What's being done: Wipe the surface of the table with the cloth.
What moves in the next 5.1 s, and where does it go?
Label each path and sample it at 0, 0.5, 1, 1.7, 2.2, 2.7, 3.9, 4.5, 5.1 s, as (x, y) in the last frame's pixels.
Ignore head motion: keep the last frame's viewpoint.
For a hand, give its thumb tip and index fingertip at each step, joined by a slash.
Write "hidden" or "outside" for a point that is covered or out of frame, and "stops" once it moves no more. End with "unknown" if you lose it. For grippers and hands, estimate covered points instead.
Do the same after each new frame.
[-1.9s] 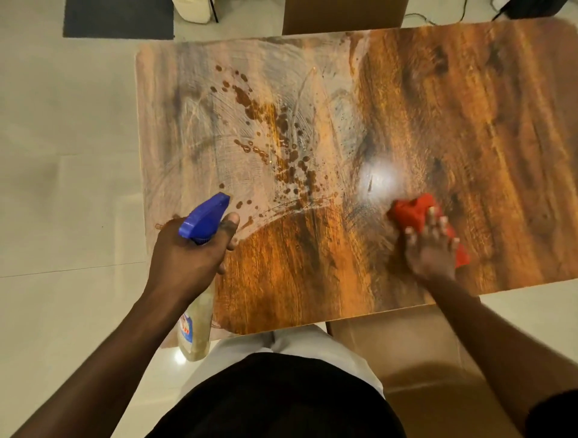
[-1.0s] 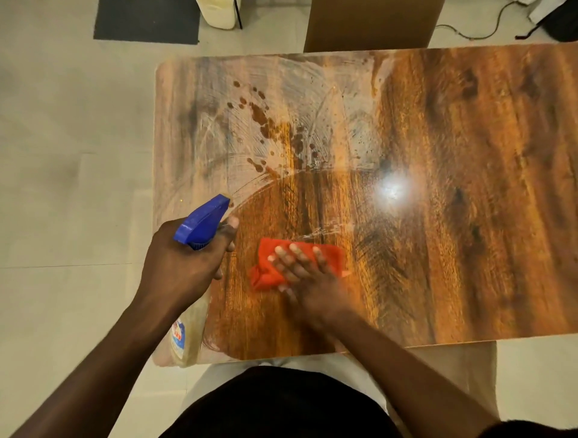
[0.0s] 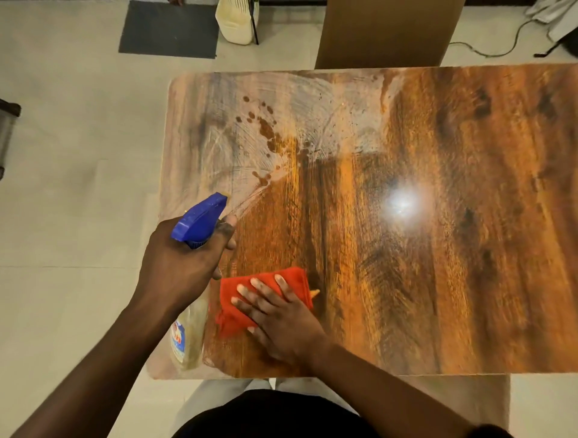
spray bottle with blue trigger head: (191, 284) (199, 225) (187, 200) (193, 181) (192, 179) (199, 165) (158, 183) (81, 192) (89, 215)
red cloth: (266, 300) (453, 197) (263, 176) (438, 144) (260, 138) (395, 166) (305, 225) (273, 80) (222, 262)
left hand: (231, 212)/(237, 223) (231, 162)/(236, 167) (220, 138)/(221, 155) (227, 128)/(232, 133) (219, 124)/(222, 136) (223, 107)/(229, 125) (175, 128)/(181, 130) (100, 141)/(107, 142) (104, 156)/(117, 180)
right hand: (251, 327)/(239, 296) (433, 187)/(455, 177) (236, 192)/(240, 166) (419, 133)/(444, 124) (235, 159)/(238, 135) (380, 176)/(388, 158) (297, 246)/(288, 218) (253, 83)/(267, 65) (215, 288)/(202, 261)

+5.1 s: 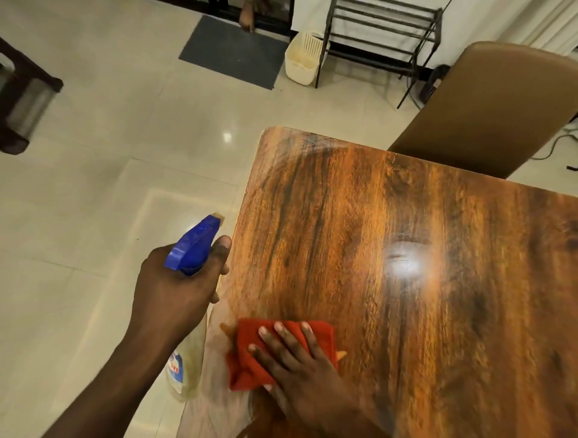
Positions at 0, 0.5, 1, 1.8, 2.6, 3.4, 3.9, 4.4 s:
spray bottle with blue trigger head: (188, 310) (173, 307) (158, 297) (122, 414) outside outside outside outside
red cloth: (282, 352) (370, 175) (254, 192) (335, 184) (309, 421) outside outside (207, 387)
left hand: (220, 237)/(223, 265) (205, 241)/(212, 259) (187, 228)/(196, 246) (172, 335)/(171, 356) outside outside outside outside
right hand: (270, 386)/(259, 345) (350, 172)/(367, 156) (236, 213)/(233, 181) (315, 186)/(329, 164) outside/(290, 409) outside/(188, 426) outside/(376, 411) (180, 411)/(187, 364)

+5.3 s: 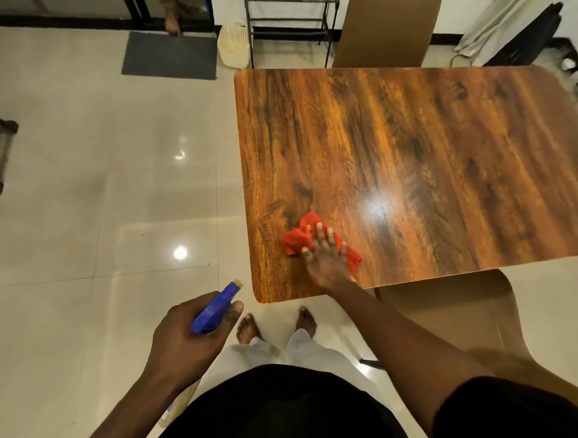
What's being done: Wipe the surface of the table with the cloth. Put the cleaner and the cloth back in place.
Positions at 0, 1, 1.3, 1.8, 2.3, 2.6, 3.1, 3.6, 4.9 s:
spray bottle with blue trigger head: (194, 354) (242, 327) (233, 342) (72, 322) outside (29, 80) outside outside outside
red cloth: (321, 243) (368, 347) (377, 343) (247, 283) (170, 191) (180, 125) (194, 29) outside outside
left hand: (237, 302)/(233, 312) (280, 288)/(271, 291) (258, 299)/(249, 300) (87, 280)/(79, 287) (21, 160)/(10, 172) (51, 62)/(39, 72) outside outside outside
right hand: (306, 247)/(312, 224) (378, 334)/(367, 331) (385, 329)/(378, 317) (248, 270)/(252, 264) (166, 174)/(179, 179) (181, 108)/(190, 115) (194, 11)/(201, 29) outside outside

